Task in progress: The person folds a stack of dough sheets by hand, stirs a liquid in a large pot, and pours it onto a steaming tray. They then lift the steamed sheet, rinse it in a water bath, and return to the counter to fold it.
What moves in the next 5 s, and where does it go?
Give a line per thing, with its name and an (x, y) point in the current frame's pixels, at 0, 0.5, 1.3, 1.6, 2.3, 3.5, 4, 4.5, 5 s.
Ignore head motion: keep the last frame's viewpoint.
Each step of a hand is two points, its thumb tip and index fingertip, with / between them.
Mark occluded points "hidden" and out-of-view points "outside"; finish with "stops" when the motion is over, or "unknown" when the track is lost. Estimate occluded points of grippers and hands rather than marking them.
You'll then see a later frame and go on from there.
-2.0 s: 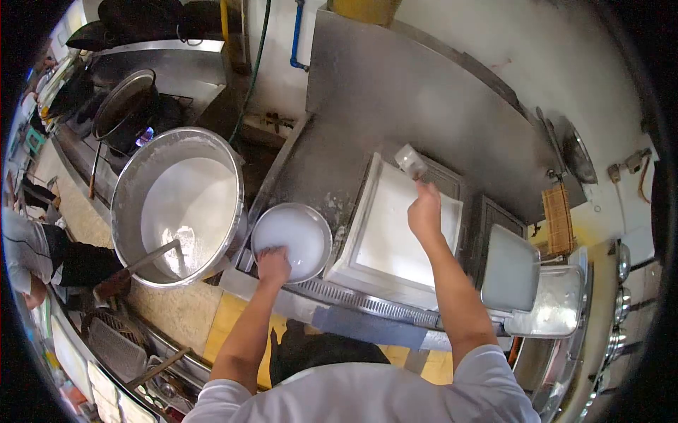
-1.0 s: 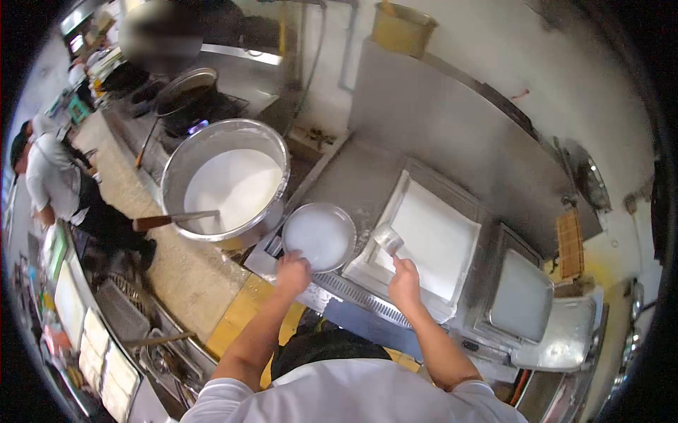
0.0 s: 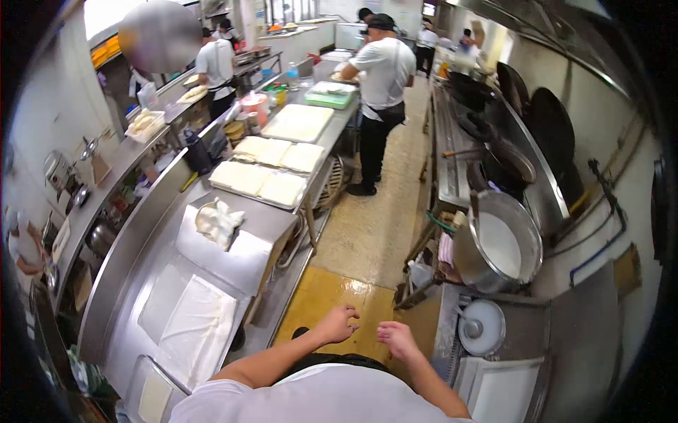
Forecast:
steel steamer lid: (233, 241) (233, 241) (249, 249) (336, 289) outside (514, 399) (513, 400) stops
crumpled cream rag: (218, 223) (218, 223) (237, 232) (323, 275) outside (534, 399) stops
left hand: (358, 326)/(357, 317) (220, 257)/(218, 250) (214, 266)/(214, 255) (273, 300)/(277, 278) (431, 416)/(446, 402) (489, 363)/(496, 355) (492, 368)/(500, 361) (472, 390)/(478, 380) (409, 408)/(411, 397)
right hand: (381, 330)/(379, 325) (237, 239)/(237, 232) (242, 235)/(248, 228) (328, 285)/(336, 275) outside (538, 401)/(538, 410) (534, 400)/(536, 407) (496, 416)/(506, 415) (412, 416)/(420, 409)

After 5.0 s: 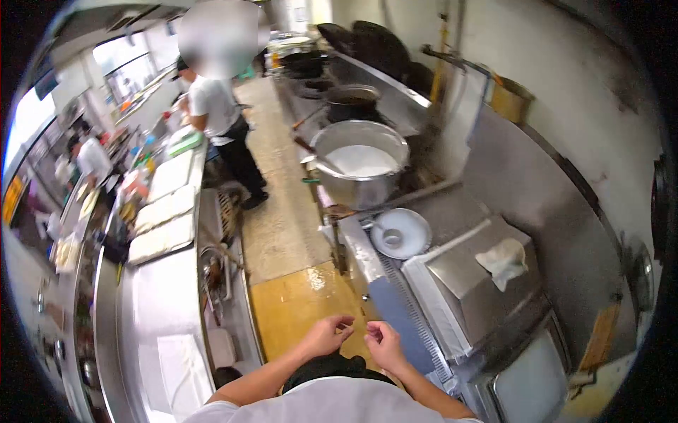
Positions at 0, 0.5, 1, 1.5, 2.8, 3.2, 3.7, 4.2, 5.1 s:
thin white steaming cloth: (183, 372) (183, 372) (183, 372) (193, 382) (297, 378) (384, 414) outside (547, 380) (546, 385)
left hand: (353, 330)/(351, 321) (244, 370)/(238, 363) outside (197, 422)/(196, 422) (273, 420)/(270, 418) outside outside/(541, 416) (542, 372)/(537, 367) (560, 377)/(559, 377)
right hand: (366, 336)/(370, 327) (264, 359)/(264, 350) (199, 407)/(199, 400) (200, 416)/(193, 414) (341, 387)/(336, 384) outside outside outside/(547, 413) (553, 379)/(551, 376)

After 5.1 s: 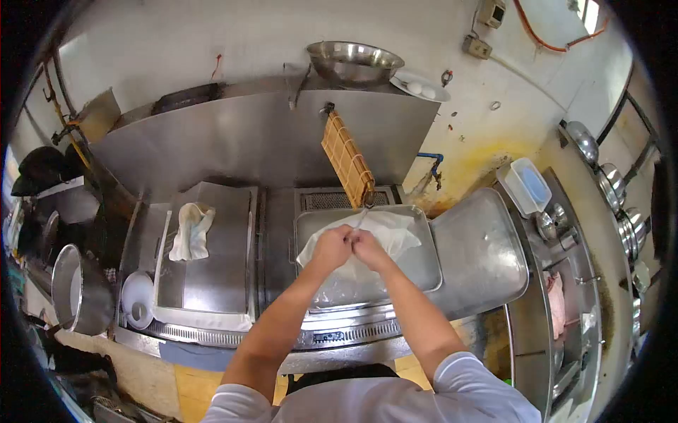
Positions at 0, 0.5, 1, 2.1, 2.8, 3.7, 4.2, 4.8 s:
thin white steaming cloth: (362, 243) (363, 250) (367, 249) (340, 258) (354, 270) (351, 280) (343, 258) (349, 272)
left hand: (349, 237)/(351, 236) (337, 234)/(346, 224) (340, 225)/(350, 215) (272, 232)/(277, 215) (330, 237)/(341, 227) (328, 282)/(323, 280) (288, 216)/(287, 211) (310, 242)/(317, 229)
right hand: (348, 243)/(343, 243) (347, 236)/(339, 230) (345, 243)/(336, 238) (390, 250)/(386, 243) (346, 251)/(341, 249) (398, 267)/(398, 263) (392, 255)/(390, 254) (369, 241)/(364, 234)

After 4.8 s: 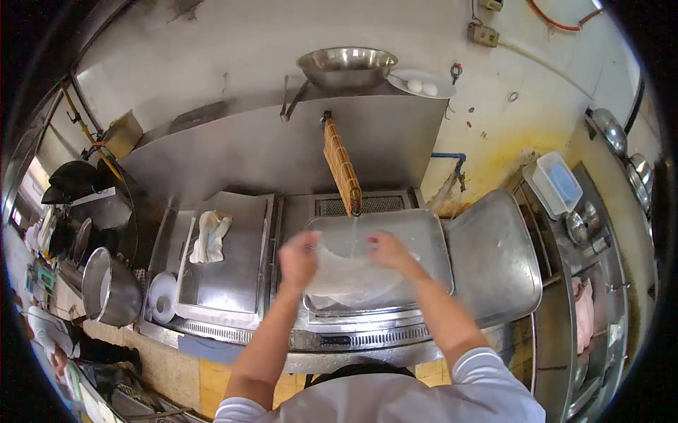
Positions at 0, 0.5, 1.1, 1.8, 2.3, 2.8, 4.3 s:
thin white steaming cloth: (347, 278) (347, 268) (346, 279) (347, 274) (348, 285) (350, 285) (334, 261)
left hand: (305, 249)/(313, 236) (270, 249)/(267, 252) (362, 240)/(360, 236) (347, 232)/(343, 231) (344, 244)/(343, 239) (339, 291)/(337, 290) (281, 234)/(285, 227)
right hand: (372, 248)/(368, 241) (421, 243)/(422, 243) (357, 250)/(350, 248) (358, 244)/(351, 243) (350, 249)/(343, 246) (386, 284)/(386, 277) (383, 253)/(382, 250)

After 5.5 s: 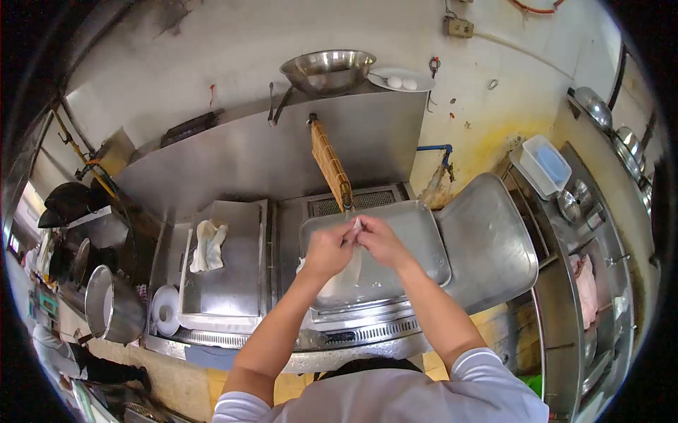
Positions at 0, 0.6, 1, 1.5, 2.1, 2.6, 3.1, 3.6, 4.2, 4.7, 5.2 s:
thin white steaming cloth: (343, 269) (329, 259) (363, 283) (345, 265) (345, 271) (339, 269) (339, 269) (349, 272) (328, 259) (320, 254) (360, 268)
left hand: (353, 235)/(353, 225) (266, 208)/(266, 213) (346, 279)/(338, 281) (287, 229)/(290, 223) (293, 242)/(300, 228) (297, 236)/(300, 227) (304, 243)/(310, 233) (319, 241)/(325, 232) (284, 228)/(292, 215) (268, 222)/(271, 210) (363, 224)/(362, 234)
right hand: (353, 238)/(345, 228) (404, 254)/(400, 252) (402, 267)/(402, 267) (393, 250)/(392, 248) (372, 241)/(367, 237) (361, 240)/(356, 231) (346, 241)/(342, 237) (336, 237)/(329, 232) (347, 250)/(342, 247) (359, 252)/(357, 252) (365, 226)/(369, 230)

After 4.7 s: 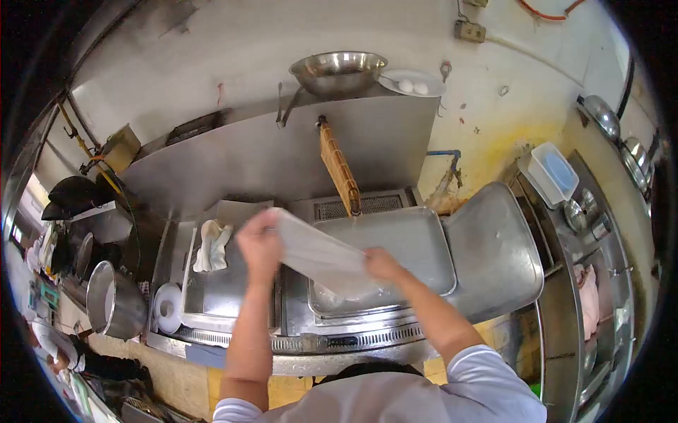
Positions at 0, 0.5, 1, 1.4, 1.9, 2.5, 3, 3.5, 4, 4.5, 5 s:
thin white steaming cloth: (325, 259) (366, 274) (382, 246) (383, 252) (376, 247) (374, 255) (369, 254) (369, 254) (369, 254) (369, 254) hidden
left hand: (274, 226)/(278, 215) (371, 231)/(368, 240) (318, 244)/(301, 244) (254, 245)/(249, 245) (315, 214)/(307, 210) (324, 291)/(324, 289) (366, 224)/(366, 228) (338, 287)/(331, 291) (247, 340)/(257, 331) outside outside
right hand: (365, 258)/(363, 257) (373, 233)/(375, 236) (490, 154)/(485, 164) (543, 189)/(536, 204) (447, 195)/(443, 188) (432, 278)/(435, 276) (407, 294)/(407, 287) (339, 230)/(340, 232) (249, 373)/(242, 358) outside/(175, 415) outside

